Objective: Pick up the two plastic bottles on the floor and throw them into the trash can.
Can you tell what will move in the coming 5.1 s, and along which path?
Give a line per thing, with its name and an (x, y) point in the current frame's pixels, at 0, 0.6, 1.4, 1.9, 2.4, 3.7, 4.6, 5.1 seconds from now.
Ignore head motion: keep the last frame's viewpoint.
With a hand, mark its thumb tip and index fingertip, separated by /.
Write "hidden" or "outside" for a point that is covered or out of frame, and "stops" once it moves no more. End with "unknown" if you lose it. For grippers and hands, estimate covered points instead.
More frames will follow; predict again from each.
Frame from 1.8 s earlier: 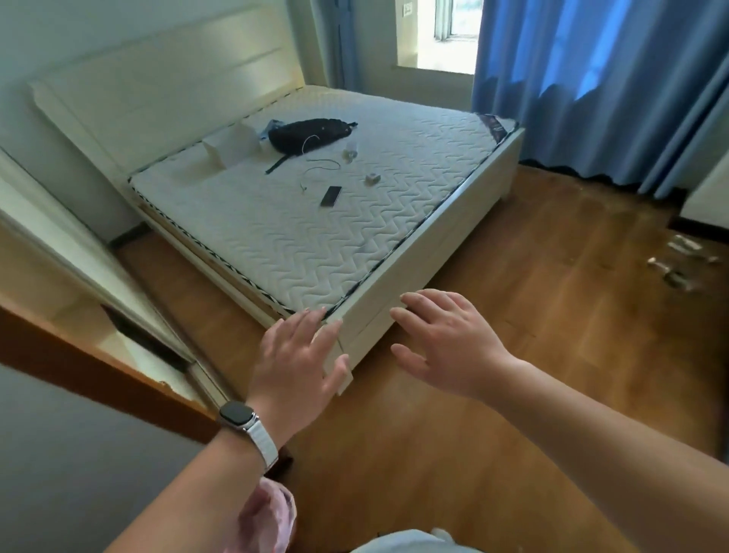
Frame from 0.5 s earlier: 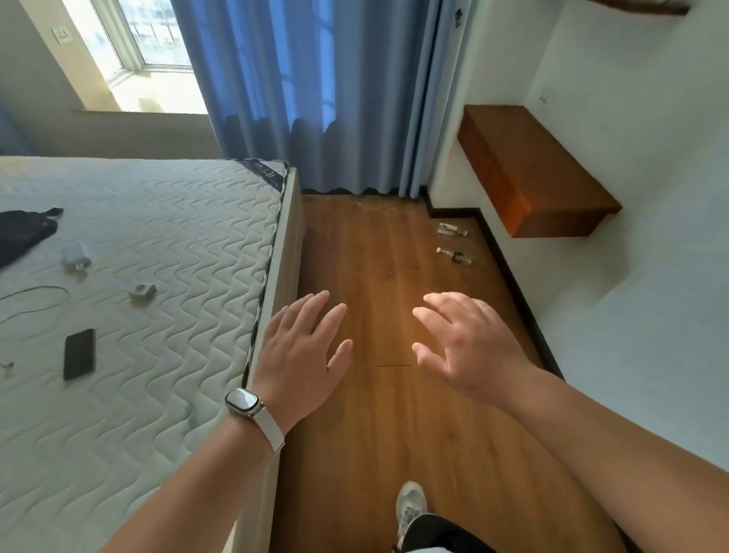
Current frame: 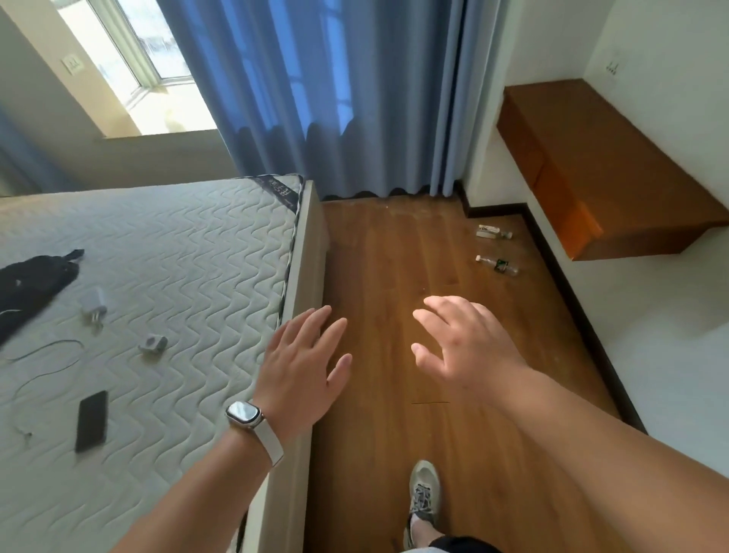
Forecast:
left hand: (344, 355)/(338, 326) (391, 227)/(386, 210) (382, 133)/(386, 121) (425, 107)/(430, 97) (477, 89)/(486, 82) (481, 161)/(489, 160) (489, 233)/(494, 226) (481, 235)/(486, 229)
right hand: (420, 345)/(424, 321) (454, 225)/(459, 213) (431, 121)/(444, 121) (459, 112)/(469, 114) (501, 83)/(508, 88) (485, 179)/(493, 185) (494, 262)/(500, 256) (492, 264)/(504, 261)

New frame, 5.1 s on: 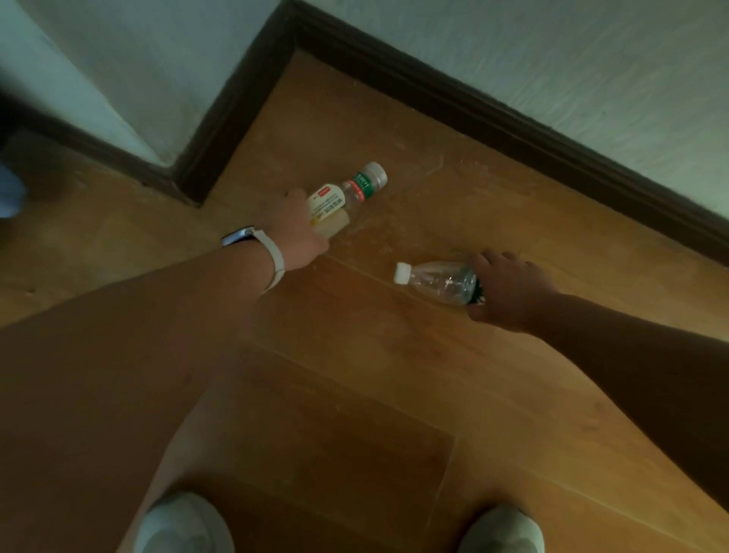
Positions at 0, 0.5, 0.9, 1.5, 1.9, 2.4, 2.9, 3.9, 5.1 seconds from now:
square plastic tea bottle with white label and green neck band: (331, 208) (323, 251) hidden hidden hidden hidden hidden hidden hidden
clear plastic water bottle with green label and white cap: (464, 285) (470, 353) hidden hidden hidden hidden hidden hidden hidden
left hand: (328, 245)/(306, 204) (323, 329)/(295, 273) unknown
right hand: (464, 308)/(469, 262) (466, 394)/(485, 328) unknown

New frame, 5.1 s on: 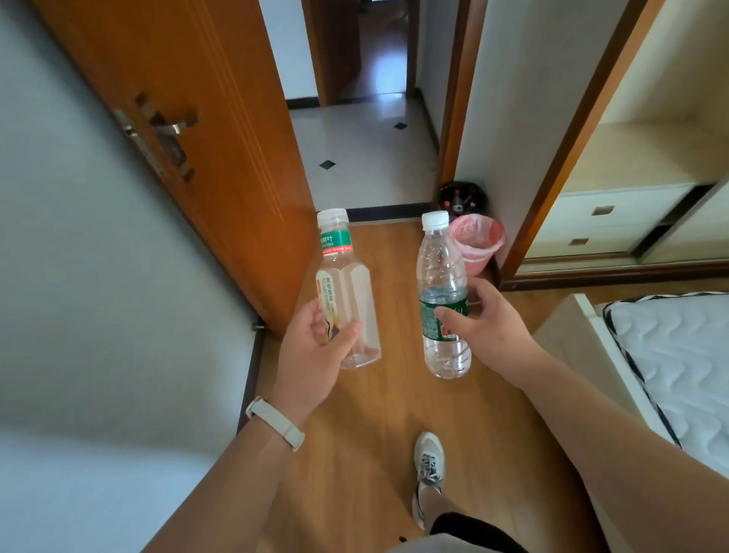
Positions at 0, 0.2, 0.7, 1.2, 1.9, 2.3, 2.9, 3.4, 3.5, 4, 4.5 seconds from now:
square plastic tea bottle with white label and green neck band: (345, 299) (369, 229) (365, 158) (332, 112) (378, 94) (429, 74) (449, 89) (457, 126) (459, 136) (462, 175) (461, 182)
clear plastic water bottle with green label and white cap: (443, 299) (456, 236) (440, 170) (401, 129) (439, 111) (477, 93) (486, 115) (478, 141) (478, 150) (475, 185) (471, 190)
left hand: (359, 322)/(343, 298) (380, 246)/(364, 229) (371, 175)/(361, 157) (334, 123)/(332, 113) (380, 98)/(376, 95) (430, 78)/(426, 76) (448, 94)/(448, 92) (454, 131)/(454, 125) (456, 140)/(456, 136) (459, 181)/(458, 176) (456, 187)/(457, 184)
right hand: (436, 308)/(450, 284) (448, 246)/(460, 224) (433, 174)/(446, 160) (392, 130)/(413, 121) (433, 111)/(446, 107) (472, 91)/(484, 94) (480, 113)/(494, 115) (471, 139)/(483, 144) (472, 149)/(482, 152) (468, 185)/(479, 187) (468, 191)/(477, 193)

